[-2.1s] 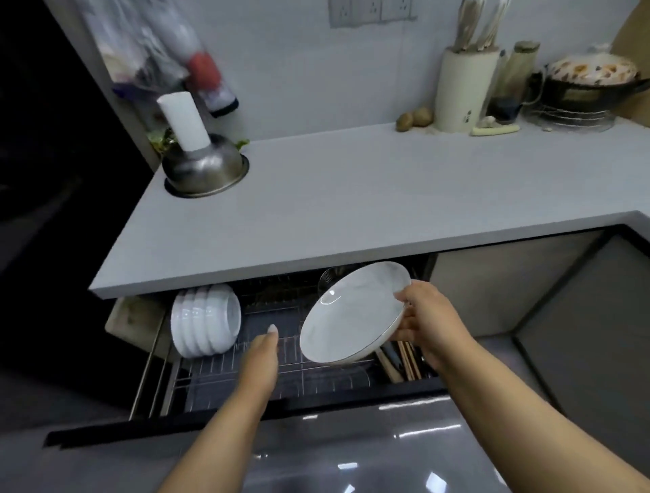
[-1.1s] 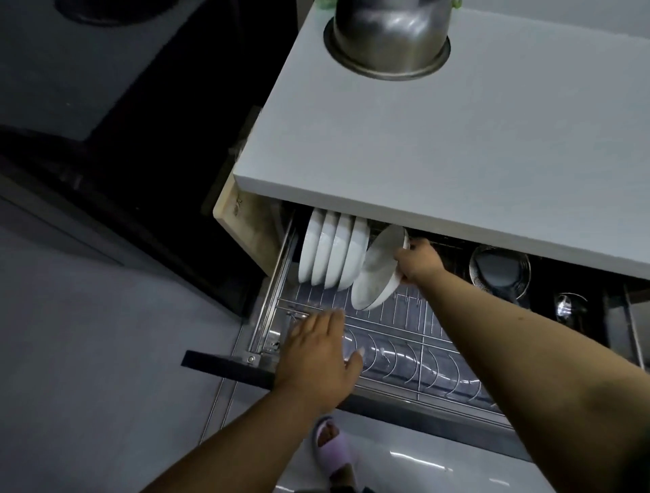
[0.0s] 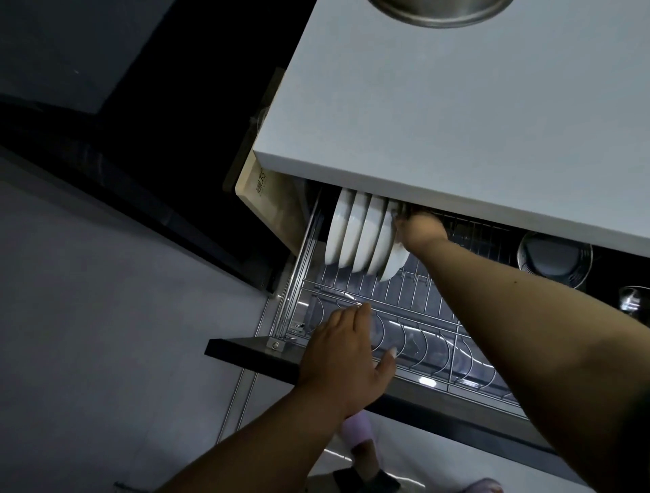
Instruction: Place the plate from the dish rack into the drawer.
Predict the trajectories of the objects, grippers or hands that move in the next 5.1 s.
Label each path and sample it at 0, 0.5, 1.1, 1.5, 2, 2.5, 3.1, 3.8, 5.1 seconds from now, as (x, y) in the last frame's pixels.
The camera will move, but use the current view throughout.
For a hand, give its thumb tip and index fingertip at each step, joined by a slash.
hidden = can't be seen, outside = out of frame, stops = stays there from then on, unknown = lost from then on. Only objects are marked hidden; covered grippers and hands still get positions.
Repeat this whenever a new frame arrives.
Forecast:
left hand: (393, 344)/(371, 293) (394, 340)/(375, 293) (538, 358)/(512, 305) outside outside outside outside outside unknown
right hand: (398, 211)/(406, 223) (414, 247)/(433, 234) outside outside outside unknown

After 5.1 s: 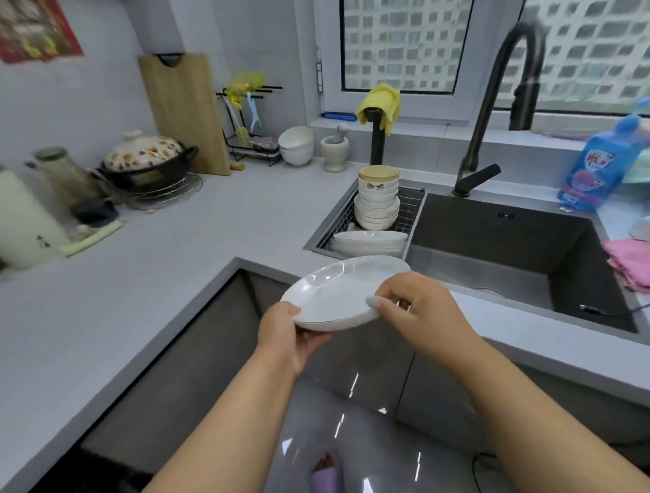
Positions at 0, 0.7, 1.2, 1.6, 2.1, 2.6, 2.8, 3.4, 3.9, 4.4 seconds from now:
white shallow plate: (345, 293) outside outside outside outside outside outside outside outside outside
left hand: (301, 316)/(312, 301) outside unknown
right hand: (367, 299)/(375, 308) (99, 488)/(91, 492) outside outside outside outside outside outside outside outside

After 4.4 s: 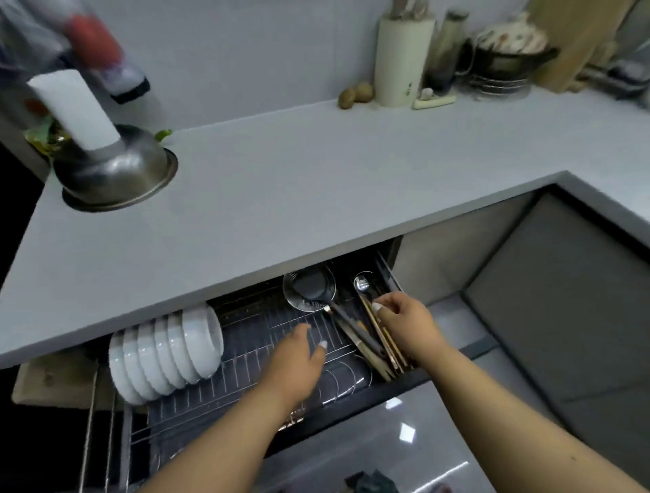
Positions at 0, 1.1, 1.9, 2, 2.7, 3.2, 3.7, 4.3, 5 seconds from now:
white shallow plate: outside outside outside outside outside outside outside outside (455, 269)
left hand: (326, 336)/(311, 319) (640, 271)/(620, 258) outside outside outside outside outside outside (402, 272)/(419, 279)
right hand: (374, 303)/(374, 308) outside outside outside outside outside outside outside (520, 265)/(500, 261)

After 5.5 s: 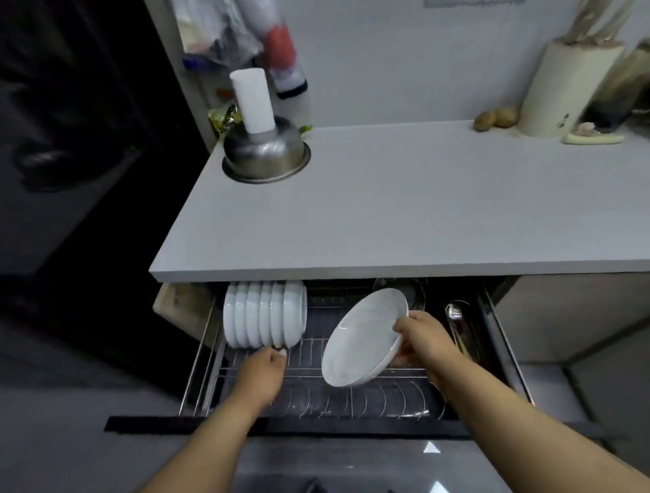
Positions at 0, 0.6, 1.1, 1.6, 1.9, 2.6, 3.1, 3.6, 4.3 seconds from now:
white shallow plate: (365, 337) (318, 318) (310, 316) (311, 316) (307, 312) (315, 305) stops
left hand: (281, 351)/(281, 368) (261, 362)/(253, 353) (264, 364)/(256, 358) (263, 367)/(258, 357) (265, 366)/(257, 354) (275, 367)/(268, 361) (444, 342)/(436, 328) outside outside
right hand: (396, 329)/(390, 329) (323, 301)/(336, 297) (307, 295)/(318, 298) (300, 296)/(313, 289) (297, 309)/(313, 288) (323, 323)/(333, 311) (493, 335)/(496, 329) outside outside

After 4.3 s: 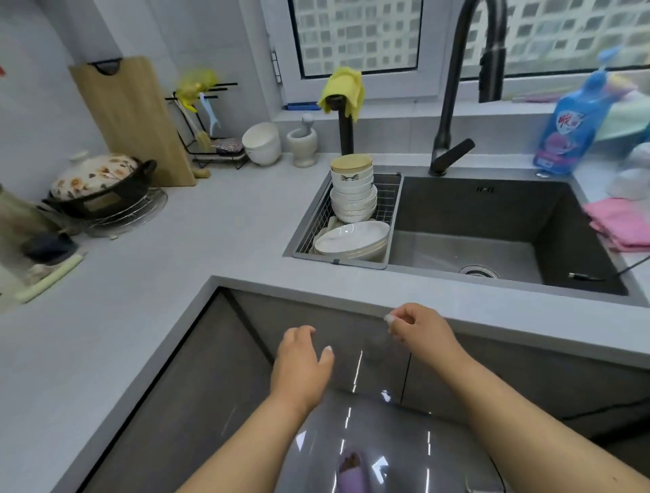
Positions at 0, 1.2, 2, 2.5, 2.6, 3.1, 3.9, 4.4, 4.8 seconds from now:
white shallow plate: (351, 238) (351, 238) (347, 235) (353, 229) (351, 233) (317, 313) outside outside outside
left hand: (328, 342)/(312, 325) (329, 255)/(318, 247) (330, 255)/(310, 236) (301, 245)/(295, 238) (299, 243)/(297, 242) (275, 345)/(286, 340) outside unknown
right hand: (388, 317)/(388, 324) (354, 255)/(358, 256) (349, 244)/(356, 235) (362, 241)/(370, 231) (364, 247)/(371, 236) (345, 313)/(355, 315) outside outside outside

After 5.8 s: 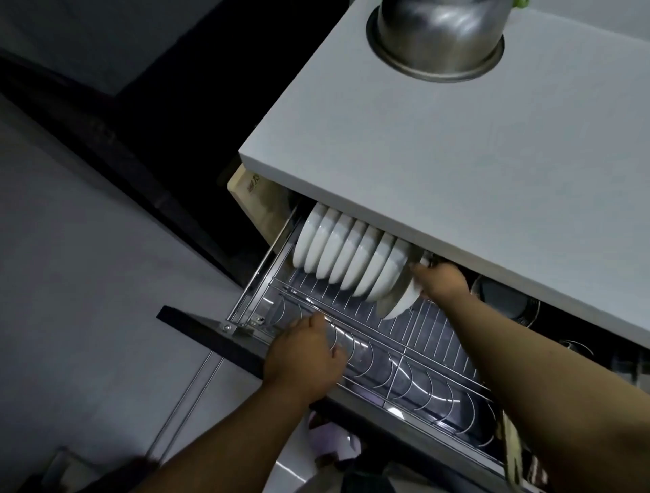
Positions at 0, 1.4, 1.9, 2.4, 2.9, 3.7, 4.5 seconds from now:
left hand: (340, 334)/(326, 310) (423, 365)/(415, 345) (630, 465)/outside outside outside outside outside
right hand: (409, 264)/(418, 271) (547, 395)/(560, 378) outside outside outside outside outside

